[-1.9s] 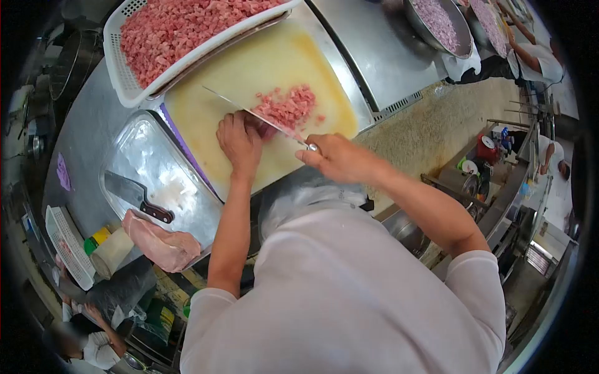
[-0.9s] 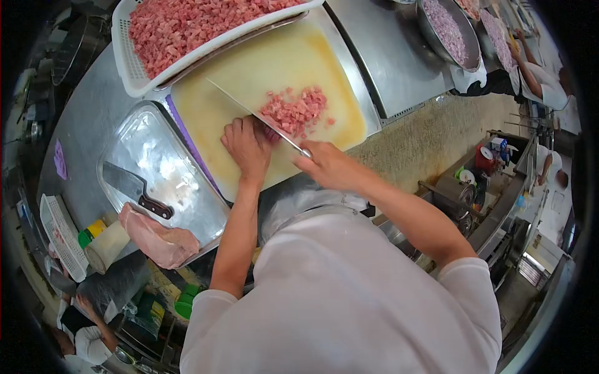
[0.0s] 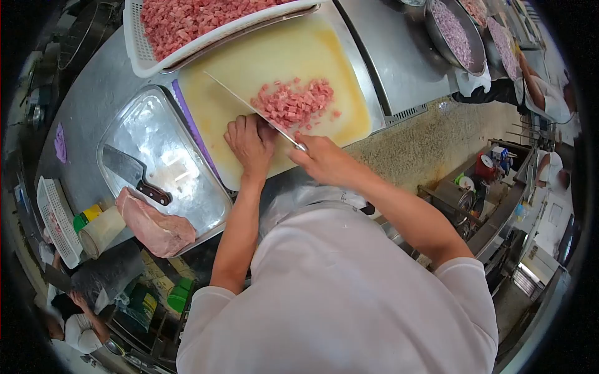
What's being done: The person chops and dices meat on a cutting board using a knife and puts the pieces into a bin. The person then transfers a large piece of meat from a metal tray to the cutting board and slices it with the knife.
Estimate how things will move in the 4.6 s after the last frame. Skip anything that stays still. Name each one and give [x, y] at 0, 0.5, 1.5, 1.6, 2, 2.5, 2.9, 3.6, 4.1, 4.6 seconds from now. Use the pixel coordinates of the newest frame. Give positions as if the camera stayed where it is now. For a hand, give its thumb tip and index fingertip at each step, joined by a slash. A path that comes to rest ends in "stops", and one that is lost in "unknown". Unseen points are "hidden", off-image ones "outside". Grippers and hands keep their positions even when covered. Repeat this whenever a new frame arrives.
large cleaver with light wooden handle: [255, 110] [238, 104] [235, 129] [246, 125] [357, 111] [369, 106] [304, 94] [347, 73] [365, 106] [331, 113]
pile of diced meat: [296, 102] [296, 102] [305, 98] [311, 94] [303, 101] [303, 100] [289, 95] outside hidden hidden
left hand: [260, 124]/[257, 118] [257, 133]/[257, 126] [304, 117]/[296, 92] [305, 109]/[300, 82] [292, 107]/[280, 84] [320, 123]/[307, 85] [312, 100]/[291, 79] outside [285, 94]/[270, 71] [303, 67]/[262, 50]
right hand: [288, 150]/[298, 149] [274, 146]/[281, 140] [319, 167]/[316, 153] [325, 164]/[326, 154] [379, 181]/[387, 157] [390, 147]/[383, 145] [322, 151]/[319, 153] [375, 143]/[368, 140] [386, 150]/[377, 145] [359, 158]/[352, 152]

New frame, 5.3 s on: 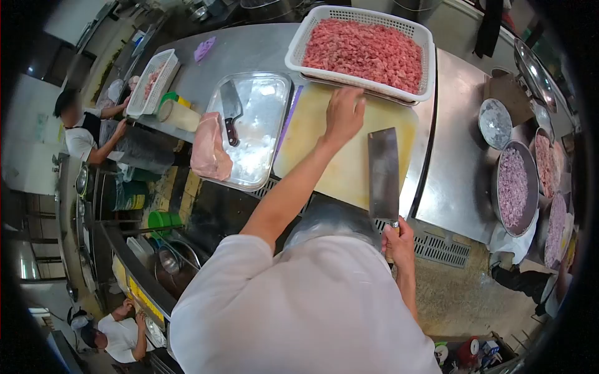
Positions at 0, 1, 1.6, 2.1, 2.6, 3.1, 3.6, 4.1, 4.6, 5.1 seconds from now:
large cleaver with light wooden handle: [384, 178] [360, 174] [256, 178] [241, 174] [245, 174] [250, 169] [256, 168] [269, 168] [370, 158] [380, 162]
large piece of raw meat: [211, 150] [209, 145] [213, 148] [214, 147] [213, 146] [216, 145] [220, 141] [226, 149] [265, 139] [332, 148]
left hand: [364, 103]/[361, 91] [217, 148]/[205, 144] [210, 149]/[193, 144] [213, 145]/[195, 143] [214, 141]/[196, 139] [206, 138]/[204, 143] [208, 141]/[213, 143] [208, 158]/[215, 156] [247, 152]/[258, 144] [320, 143]/[316, 137]
right hand: [384, 225]/[383, 223] [366, 222]/[368, 219] [277, 208]/[281, 206] [259, 201]/[265, 201] [263, 201]/[269, 200] [268, 199]/[273, 198] [275, 198]/[278, 194] [289, 203]/[296, 200] [366, 202]/[370, 202] [375, 207]/[376, 203]

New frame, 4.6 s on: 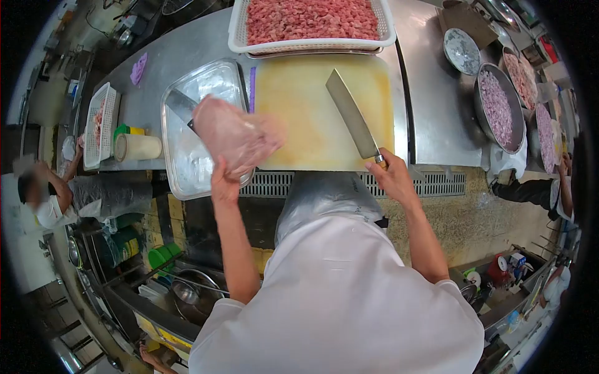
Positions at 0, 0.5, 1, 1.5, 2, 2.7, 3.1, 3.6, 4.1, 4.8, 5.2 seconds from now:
large cleaver with light wooden handle: [354, 118] [365, 119] [363, 125] [351, 107] [339, 101] [331, 98] [340, 100] [329, 100] [337, 103] [331, 99] [321, 96]
large piece of raw meat: [235, 136] [309, 120] [308, 120] [308, 118] [305, 117] [300, 114] [302, 116] [299, 115] stops
left hand: [220, 157]/[229, 144] [296, 119]/[289, 115] [313, 114]/[318, 104] [323, 114]/[328, 108] [324, 116]/[329, 108] [322, 114]/[328, 103] [320, 115]/[323, 106] stops
right hand: [366, 165]/[369, 163] [377, 167]/[374, 162] [384, 167]/[385, 168] [373, 147]/[375, 149] [357, 142]/[361, 144] [348, 136]/[353, 133] [356, 140]/[361, 139] [347, 143]/[352, 137] [356, 147]/[361, 143] [345, 141]/[352, 141] [334, 138]/[341, 134]

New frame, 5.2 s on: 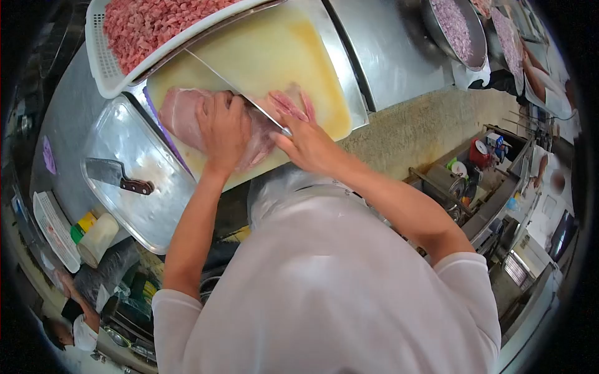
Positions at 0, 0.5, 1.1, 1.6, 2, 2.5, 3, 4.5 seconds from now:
large cleaver with light wooden handle: [237, 91] [247, 92] [259, 112] [270, 107] [259, 132] [252, 130] [251, 117] [313, 69]
large piece of raw meat: [217, 127] [219, 127] [218, 127] [223, 144] [219, 149] [217, 150] [217, 147] [167, 216]
bunch of raw meat slices: [292, 105] [292, 105] [292, 105] [300, 117] [288, 127] stops
left hand: [242, 112]/[240, 99] [236, 110]/[235, 100] [241, 109]/[236, 101] [201, 112]/[197, 109] [224, 135]/[221, 117] [222, 133]/[216, 120] [200, 172]/[191, 168] [158, 230]/[144, 236]
right hand: [275, 138]/[281, 123] [286, 138]/[291, 127] [292, 161]/[299, 152] [310, 155]/[313, 149] [311, 176]/[317, 164] [298, 173]/[307, 164] [297, 150]/[298, 134] [345, 122]/[343, 114]

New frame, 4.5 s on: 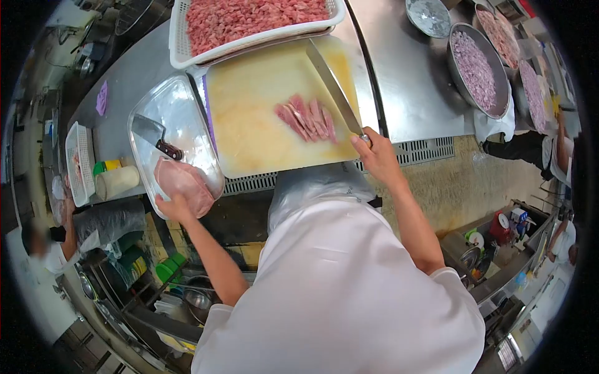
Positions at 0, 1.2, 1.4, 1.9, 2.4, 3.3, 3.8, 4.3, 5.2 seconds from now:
large cleaver with light wooden handle: [335, 91] [345, 88] [343, 107] [333, 106] [331, 96] [327, 115] [313, 91] [327, 106] [330, 110]
bunch of raw meat slices: [307, 120] [307, 120] [307, 120] [307, 120] [263, 105] [262, 108] [262, 108] [274, 119] [256, 116]
left hand: [171, 194]/[157, 194] [326, 129]/[332, 119] [327, 121]/[330, 114] [324, 117]/[325, 115] [298, 101]/[294, 97] [304, 107]/[306, 102] [302, 109]/[303, 106] [262, 103]/[266, 97] [293, 114]/[293, 104]
right hand: [353, 139]/[356, 135] [356, 134]/[359, 142] [367, 158]/[370, 158] [357, 150]/[359, 149] [352, 143]/[357, 151] [354, 160]/[358, 165] [340, 121]/[345, 138] [346, 149]/[351, 160] [355, 157]/[357, 155]

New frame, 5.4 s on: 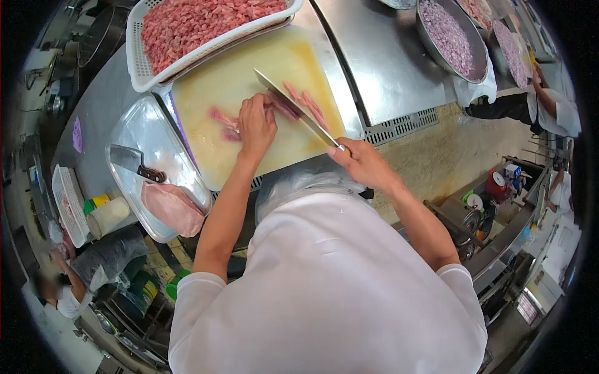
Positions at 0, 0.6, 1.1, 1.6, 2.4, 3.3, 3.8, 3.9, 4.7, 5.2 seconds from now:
large cleaver with light wooden handle: [298, 108] [295, 118] [277, 88] [286, 108] [276, 103] [270, 106] [280, 107] [282, 107] [276, 119] [263, 113]
bunch of raw meat slices: [227, 124] [227, 124] [227, 124] [242, 130] [232, 129] [246, 132] [264, 121] [270, 118] [273, 121] [274, 121]
left hand: [269, 109]/[268, 102] [271, 112]/[272, 109] [275, 111]/[274, 108] [215, 124]/[219, 115] [267, 111]/[268, 105] [225, 125]/[224, 115] [243, 120]/[247, 110] [252, 114]/[256, 104] [257, 115]/[256, 113] [254, 118]/[256, 114]
right hand: [329, 152]/[333, 152] [329, 161]/[334, 155] [309, 117]/[317, 129] [317, 146]/[325, 157] [303, 148]/[309, 151] [305, 149]/[308, 151] [311, 145]/[316, 151] [313, 144]/[318, 150] [309, 159]/[314, 157] [291, 157]/[300, 157]

